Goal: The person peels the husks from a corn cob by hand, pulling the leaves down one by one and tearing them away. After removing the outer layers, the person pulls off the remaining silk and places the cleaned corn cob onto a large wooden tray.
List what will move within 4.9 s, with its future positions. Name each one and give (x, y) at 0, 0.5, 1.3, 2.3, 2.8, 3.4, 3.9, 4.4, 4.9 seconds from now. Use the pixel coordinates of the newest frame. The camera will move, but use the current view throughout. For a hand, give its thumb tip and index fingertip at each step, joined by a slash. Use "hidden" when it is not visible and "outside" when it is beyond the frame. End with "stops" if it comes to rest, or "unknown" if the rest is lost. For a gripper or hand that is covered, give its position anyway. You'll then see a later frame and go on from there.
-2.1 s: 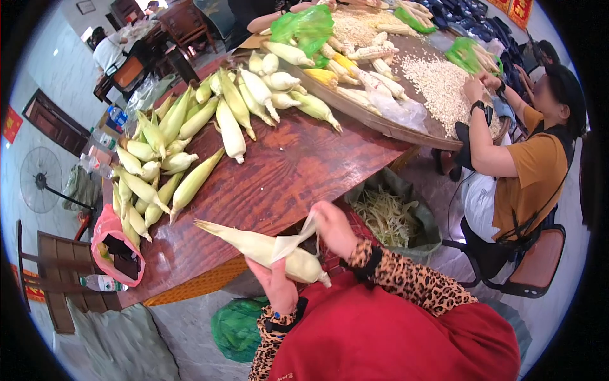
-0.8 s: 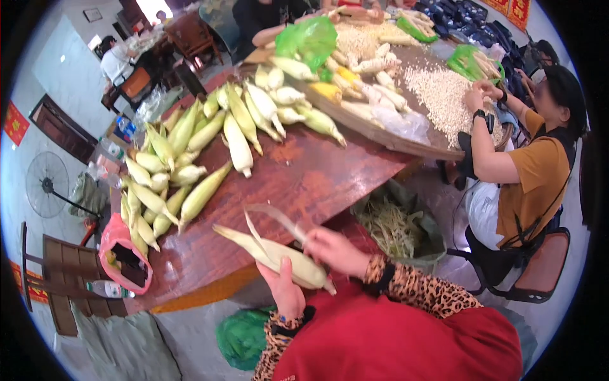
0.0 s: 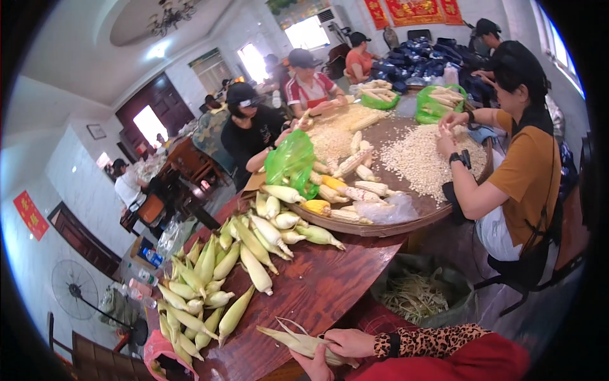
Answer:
pale green corn cob in husk: (310, 346) (311, 343) (306, 348) (306, 360) (314, 349) (316, 345) (318, 342) (315, 345) (317, 340)
pale corn husk strips: (303, 330) (333, 332) (320, 341) (320, 351) (328, 333) (329, 330) (330, 327) (334, 327) (335, 316)
left hand: (324, 344)/(293, 338) (319, 343)/(291, 333) (321, 346)/(297, 337) (326, 357)/(292, 349) (326, 349)/(304, 340) (328, 346)/(300, 339) (327, 342)/(307, 335) (319, 346)/(309, 340) (313, 340)/(321, 338)
right hand: (328, 344)/(327, 340) (333, 325)/(331, 318) (329, 349)/(325, 345) (333, 359)/(328, 357) (338, 340)/(335, 339) (335, 349)/(336, 352) (338, 339)/(338, 334) (339, 341)/(333, 334) (339, 325)/(328, 316)

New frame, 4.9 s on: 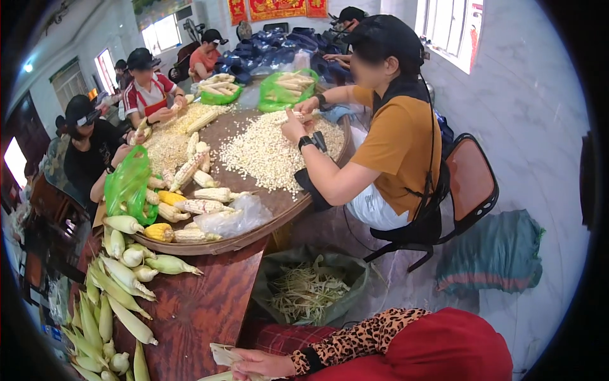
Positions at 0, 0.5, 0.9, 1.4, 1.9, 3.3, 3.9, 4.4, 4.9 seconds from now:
pale green corn cob in husk: (228, 378) (226, 373) (224, 370) (217, 359) (215, 376) outside outside outside outside
pale corn husk strips: (226, 355) (224, 335) (263, 298) hidden hidden hidden hidden hidden hidden
pale corn husk strips: hidden hidden hidden hidden hidden hidden (230, 375) outside (218, 368)
left hand: (224, 380)/(231, 374) (228, 369)/(230, 367) outside/(219, 372) (218, 371)/(219, 356) outside/(219, 379) outside/(232, 378) outside/(236, 380) outside outside
right hand: (235, 364)/(218, 356) (230, 342)/(216, 345) (269, 305)/(265, 306) (262, 339)/(259, 331) outside/(253, 377) (218, 372)/(220, 369) (220, 367)/(221, 368) (225, 353)/(235, 354) (214, 380)/(217, 377)

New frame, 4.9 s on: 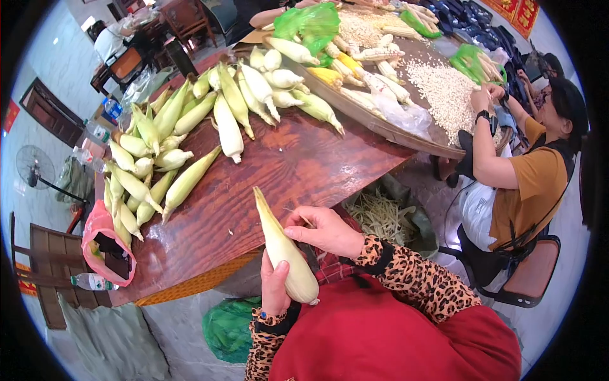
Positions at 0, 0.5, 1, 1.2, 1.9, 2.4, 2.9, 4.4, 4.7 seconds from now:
pale green corn cob in husk: (285, 252) (294, 250) (263, 251) (257, 246) (290, 223) (294, 248) (291, 246) (290, 256) (286, 255)
pale corn husk strips: (304, 220) (314, 216) (310, 216) (302, 217) (312, 211) (305, 218) (290, 214) (292, 217) (298, 219)
left hand: (283, 261)/(282, 240) (298, 259)/(289, 240) (247, 251)/(260, 239) (249, 249)/(261, 234) (296, 245)/(288, 225) (298, 254)/(284, 232) (295, 253)/(279, 232) (291, 255)/(280, 235) (280, 253)/(279, 235)
right hand: (290, 228)/(291, 227) (306, 224)/(307, 224) (319, 210)/(315, 215) (314, 216)/(320, 224) (299, 214)/(298, 224) (296, 223)/(292, 228) (288, 222)/(283, 225) (283, 228)/(280, 226) (294, 218)/(289, 221)

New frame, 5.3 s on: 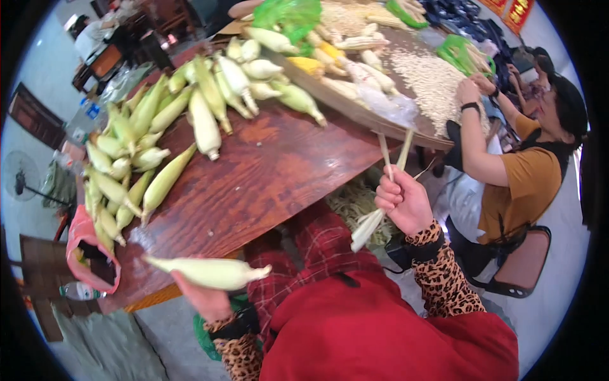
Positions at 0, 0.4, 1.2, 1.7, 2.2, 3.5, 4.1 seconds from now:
pale green corn cob in husk: (209, 272) (258, 254) (268, 256) (270, 242) (251, 234) (271, 250) (249, 233)
thin corn husk strips: hidden hidden hidden (291, 220) (333, 230) (282, 226) (283, 216)
left hand: (175, 272)/(186, 257) (229, 253)/(235, 233) (269, 254)/(260, 237) (270, 239)/(260, 225) (221, 231)/(236, 216) (281, 254)/(257, 233) (271, 250)/(243, 233)
right hand: (390, 170)/(387, 177) (374, 211)/(379, 202) (270, 233)/(268, 228) (289, 202)/(288, 202) (343, 188)/(349, 191) (277, 235)/(274, 226) (279, 210)/(280, 208)

